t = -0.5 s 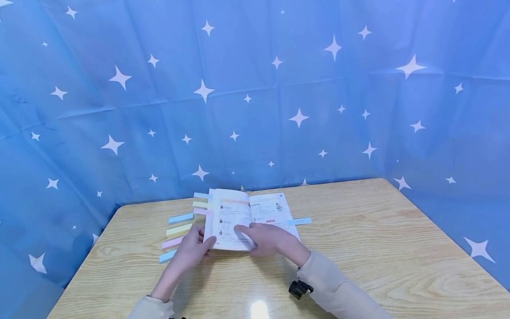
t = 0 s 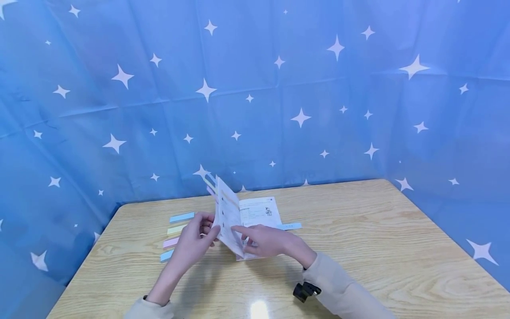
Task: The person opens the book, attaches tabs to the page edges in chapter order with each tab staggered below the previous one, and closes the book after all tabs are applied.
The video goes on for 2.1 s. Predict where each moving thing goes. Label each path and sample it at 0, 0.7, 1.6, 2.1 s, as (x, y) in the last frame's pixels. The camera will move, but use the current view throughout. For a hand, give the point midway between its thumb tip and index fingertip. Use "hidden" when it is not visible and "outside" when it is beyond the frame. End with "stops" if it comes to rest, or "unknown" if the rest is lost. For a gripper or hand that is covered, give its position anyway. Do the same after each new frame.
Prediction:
illustrated paperback book with colored tabs: (246, 223) (258, 223) (262, 224) (262, 224)
left hand: (225, 225) (257, 234) (260, 246) (261, 242)
right hand: (242, 239) (260, 207) (284, 237) (285, 240)

